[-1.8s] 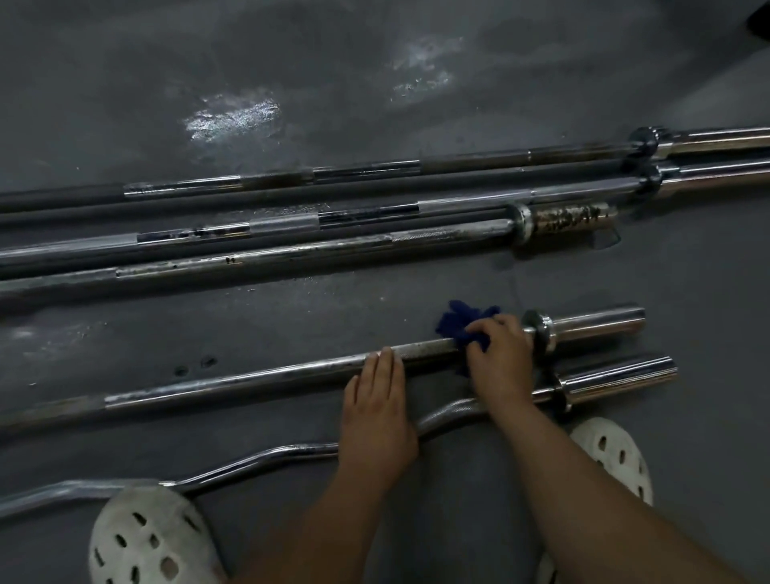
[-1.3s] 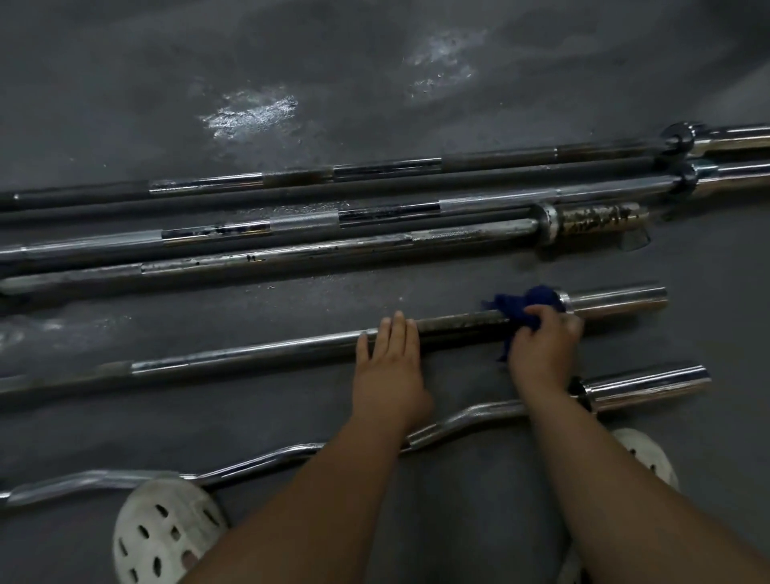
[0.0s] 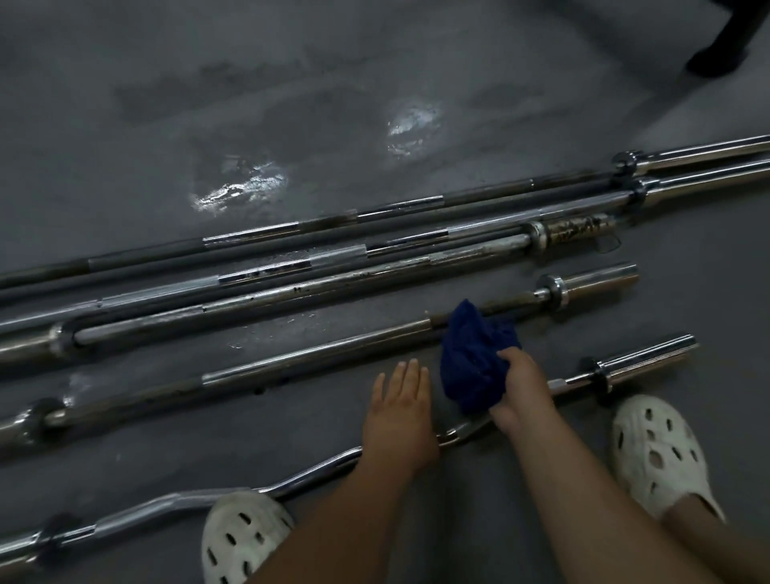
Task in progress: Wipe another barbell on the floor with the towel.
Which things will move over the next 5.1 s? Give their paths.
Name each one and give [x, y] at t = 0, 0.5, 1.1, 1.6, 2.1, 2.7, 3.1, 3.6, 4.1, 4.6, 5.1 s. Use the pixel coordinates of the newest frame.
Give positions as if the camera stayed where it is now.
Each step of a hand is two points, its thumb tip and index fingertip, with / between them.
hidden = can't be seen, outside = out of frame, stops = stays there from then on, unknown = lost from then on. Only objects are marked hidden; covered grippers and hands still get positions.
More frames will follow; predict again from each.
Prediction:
blue towel: [474, 355] [506, 363] [443, 386] [451, 310] [420, 316] [405, 324] [348, 340] [375, 338] [389, 358] [425, 339] [396, 307]
short straight chrome barbell: [322, 353] [322, 353] [322, 353] [321, 355] [319, 349] [320, 348] [323, 350] [320, 356] [326, 373] [324, 367] [332, 336]
left hand: [428, 423]/[422, 360] [359, 429]/[337, 378] [289, 428]/[268, 385] [259, 411]/[226, 358] [257, 398]/[222, 344] [244, 426]/[210, 367] [243, 426]/[211, 367] [239, 441]/[212, 379] [236, 467]/[215, 405] [248, 449]/[210, 385] [246, 401]/[216, 346]
right hand: [491, 353]/[492, 342] [545, 354]/[525, 330] [464, 367]/[450, 365] [443, 310]/[459, 294] [419, 325]/[425, 304] [391, 326]/[404, 308] [342, 345]/[345, 321] [358, 334]/[362, 318] [391, 344]/[392, 334] [417, 330]/[423, 325] [378, 320]/[384, 306]

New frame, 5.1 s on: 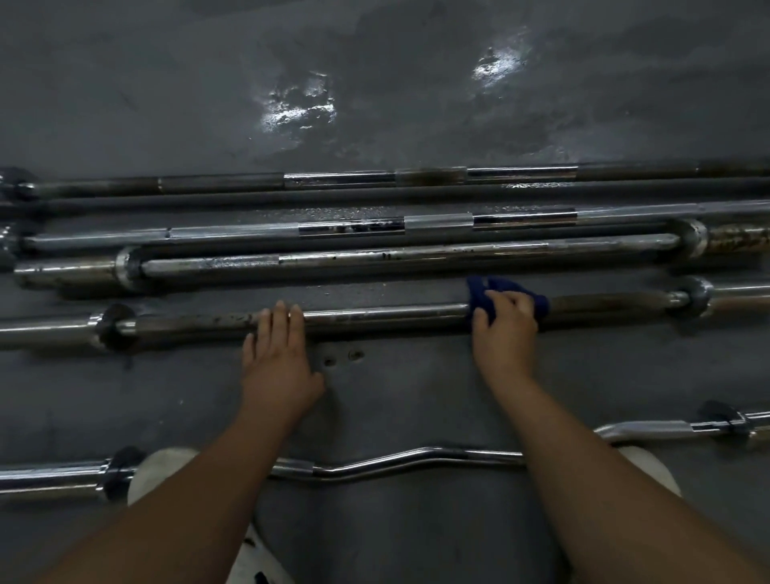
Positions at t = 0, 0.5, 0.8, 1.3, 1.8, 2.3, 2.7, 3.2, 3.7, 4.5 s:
blue towel: [502, 300] [447, 321] [475, 323] [498, 346] [469, 343] [480, 363] [515, 340] [497, 316] [488, 304] [435, 364]
short straight chrome barbell: [415, 315] [405, 322] [408, 335] [399, 347] [405, 360] [405, 373] [404, 348] [401, 326] [403, 312] [408, 339]
left hand: [317, 372]/[291, 306] [312, 381]/[293, 317] [299, 380]/[289, 344] [374, 394]/[366, 328] [412, 402]/[406, 343] [419, 431]/[406, 358] [408, 407]/[399, 335] [407, 388]/[397, 314] [408, 360]/[398, 292] [409, 396]/[401, 327]
right hand: [477, 311]/[485, 294] [450, 321]/[450, 302] [460, 329]/[461, 310] [506, 341]/[507, 320] [457, 370]/[453, 337] [489, 379]/[485, 345] [511, 361]/[512, 325] [479, 341]/[474, 303] [471, 326]/[468, 291] [446, 355]/[447, 346]

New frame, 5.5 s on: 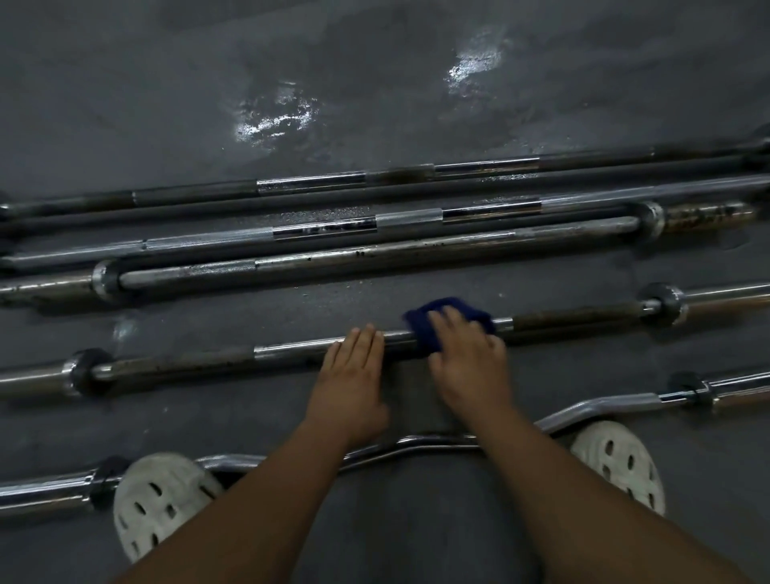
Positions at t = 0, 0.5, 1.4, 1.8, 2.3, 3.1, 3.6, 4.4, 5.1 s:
blue towel: [445, 321] [507, 333] [501, 330] [491, 303] [468, 309] [430, 345] [430, 318] [484, 319] [458, 333]
left hand: [385, 395]/[377, 324] [389, 413]/[378, 337] [389, 389]/[376, 314] [387, 387]/[378, 312] [384, 386]/[378, 313] stops
right hand: [438, 356]/[441, 314] [485, 361]/[496, 324] [498, 321]/[503, 325] [478, 319]/[494, 308] [447, 314]/[453, 298] [443, 325]/[442, 326] [426, 337]/[430, 307] [501, 305]/[507, 297] [475, 333]/[478, 323]

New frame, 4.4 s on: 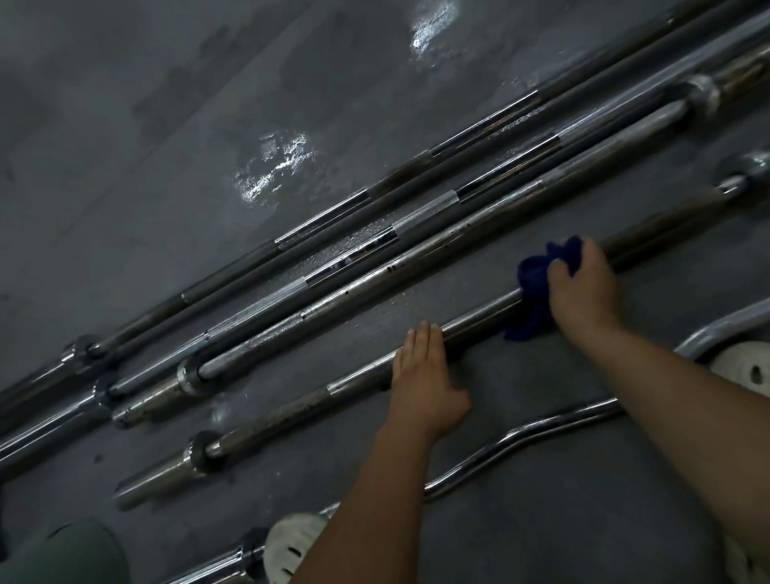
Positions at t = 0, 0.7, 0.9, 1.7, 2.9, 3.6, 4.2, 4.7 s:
blue towel: [543, 283] [521, 308] [466, 344] [546, 297] [547, 265] [527, 289] [511, 332] [508, 409]
short straight chrome barbell: [451, 331] [446, 331] [446, 331] [448, 330] [443, 338] [444, 335] [456, 362] [424, 436]
left hand: [459, 388]/[433, 316] [462, 386]/[433, 316] [466, 385]/[433, 317] [461, 384]/[428, 316] [463, 385]/[430, 318] [463, 382]/[430, 317] [471, 433]/[444, 356] [386, 518]/[349, 428]
right hand: [556, 263]/[559, 250] [539, 301]/[538, 290] [476, 333]/[462, 329] [553, 273]/[572, 265] [547, 270]/[562, 240] [540, 308]/[522, 267] [520, 345]/[499, 317] [523, 431]/[484, 383]

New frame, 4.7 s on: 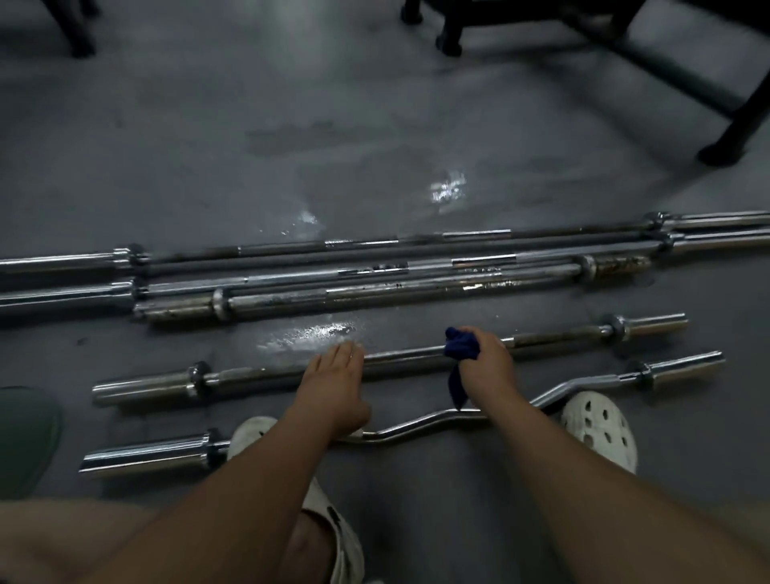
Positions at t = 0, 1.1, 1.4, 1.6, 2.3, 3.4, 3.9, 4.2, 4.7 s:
blue towel: [461, 355] [426, 323] [422, 323] [397, 330] [430, 312] [366, 364] [402, 328] [367, 322] [348, 319]
short straight chrome barbell: [407, 356] [415, 330] [418, 328] [419, 326] [417, 316] [428, 359] [420, 331] [419, 316] [415, 312]
left hand: [364, 402]/[359, 339] [342, 373]/[320, 325] [343, 369]/[322, 322] [341, 365]/[323, 319] [328, 370]/[311, 318] [336, 410]/[320, 366] [340, 377]/[323, 336] [339, 348]/[322, 313] [325, 354]/[320, 314]
right hand: [466, 367]/[451, 339] [419, 333]/[422, 314] [421, 335]/[417, 316] [391, 342]/[381, 320] [409, 319]/[412, 311] [359, 387]/[345, 368] [399, 345]/[393, 313] [358, 340]/[346, 316] [347, 335]/[339, 314]

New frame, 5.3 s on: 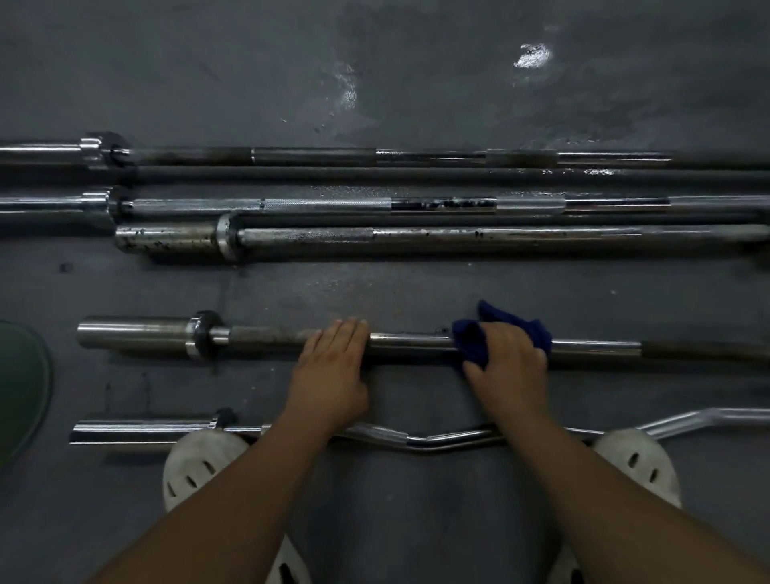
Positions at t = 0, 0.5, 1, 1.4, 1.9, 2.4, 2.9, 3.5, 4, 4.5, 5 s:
blue towel: [499, 335] [495, 354] [538, 325] [482, 298] [452, 296] [472, 323] [446, 354] [497, 293] [496, 311] [442, 336] [534, 329]
short straight chrome barbell: [505, 346] [506, 365] [503, 330] [501, 300] [503, 301] [499, 357] [505, 359] [503, 296] [501, 309] [503, 335] [502, 325]
left hand: [359, 381]/[362, 320] [369, 412]/[360, 353] [379, 366]/[364, 308] [377, 330]/[358, 271] [365, 337]/[360, 285] [367, 385]/[364, 336] [377, 391]/[364, 327] [378, 344]/[375, 282] [367, 357]/[363, 294] [376, 375]/[365, 333] [380, 353]/[366, 296]
right hand: [469, 364]/[477, 340] [476, 397]/[472, 356] [511, 363]/[519, 314] [475, 332]/[469, 286] [436, 329]/[426, 282] [473, 343]/[498, 301] [443, 371]/[448, 344] [485, 306]/[498, 289] [468, 333]/[481, 297] [424, 358]/[427, 319] [512, 343]/[525, 314]

